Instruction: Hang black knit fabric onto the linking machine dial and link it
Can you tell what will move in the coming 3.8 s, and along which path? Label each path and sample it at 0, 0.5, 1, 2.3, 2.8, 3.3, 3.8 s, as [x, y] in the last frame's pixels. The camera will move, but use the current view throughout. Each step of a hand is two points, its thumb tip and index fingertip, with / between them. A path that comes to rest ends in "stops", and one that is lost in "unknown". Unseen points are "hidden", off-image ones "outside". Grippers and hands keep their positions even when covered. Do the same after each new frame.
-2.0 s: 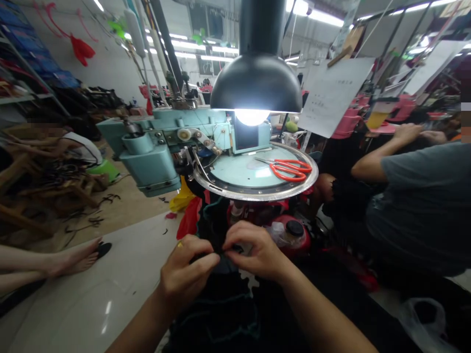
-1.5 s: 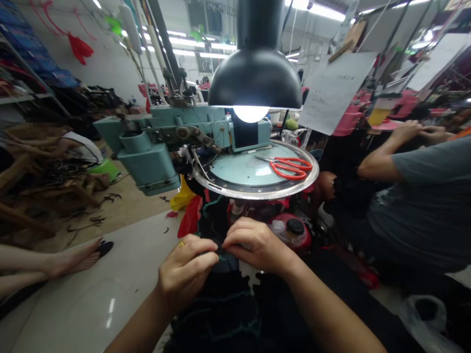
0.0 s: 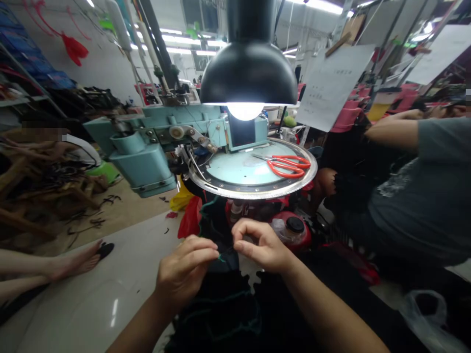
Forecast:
black knit fabric with teal edging: [220, 291] [223, 290] [223, 291] [221, 270] [222, 275] stops
left hand: [210, 253]/[220, 258] [216, 253]/[222, 254] [216, 254]/[221, 254] [218, 228]/[216, 232] [220, 236]/[219, 241] [217, 234]/[215, 236] [220, 232]/[218, 237]
right hand: [234, 244]/[241, 248] [229, 250]/[222, 254] [229, 255]/[223, 251] [230, 235]/[225, 227] [229, 237]/[226, 238] [230, 235]/[233, 242] [229, 236]/[223, 235]

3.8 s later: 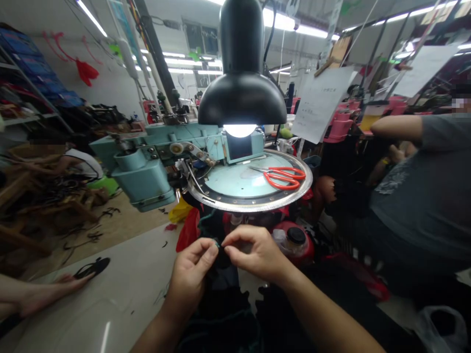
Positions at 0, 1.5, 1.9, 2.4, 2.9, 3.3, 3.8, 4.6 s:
black knit fabric with teal edging: [222, 291] [222, 290] [226, 292] [222, 295] [223, 295] [224, 296] [226, 300] [226, 301]
left hand: [218, 246]/[216, 251] [219, 246]/[222, 248] [224, 250]/[219, 247] [228, 255]/[225, 249] [228, 253]/[227, 254] [228, 251]/[224, 250] [233, 256]/[231, 252] [233, 253]/[233, 261]
right hand: [227, 251]/[221, 250] [232, 250]/[234, 247] [235, 246]/[234, 249] [239, 244]/[236, 242] [240, 237]/[240, 243] [254, 235]/[252, 242] [238, 253]/[234, 247] [246, 248]/[240, 250]

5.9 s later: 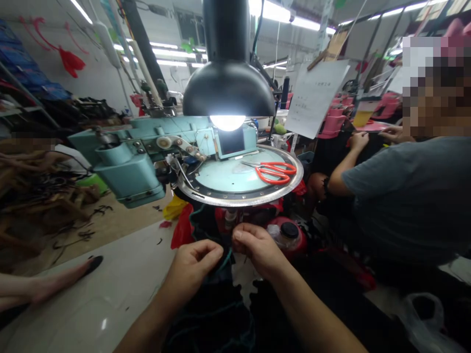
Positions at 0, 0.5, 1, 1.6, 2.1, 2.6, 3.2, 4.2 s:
black knit fabric with teal edging: [216, 295] [217, 294] [216, 293] [217, 292] [223, 293] [209, 287] [207, 292] [204, 315]
red-handled scissors: [270, 171] [270, 171] [270, 171] [270, 171] [270, 171] [270, 171] [270, 171] [279, 167]
left hand: [224, 249]/[223, 261] [221, 250]/[217, 247] [213, 242]/[212, 246] [218, 243]/[216, 247] [222, 247]/[221, 250] [194, 238]/[194, 239] [214, 265]/[216, 251] [208, 269]/[204, 269]
right hand: [233, 234]/[236, 242] [228, 250]/[230, 251] [230, 249]/[232, 253] [228, 245]/[230, 242] [232, 242]/[234, 242] [284, 220]/[286, 221] [307, 220]/[312, 226] [294, 182]/[288, 171]

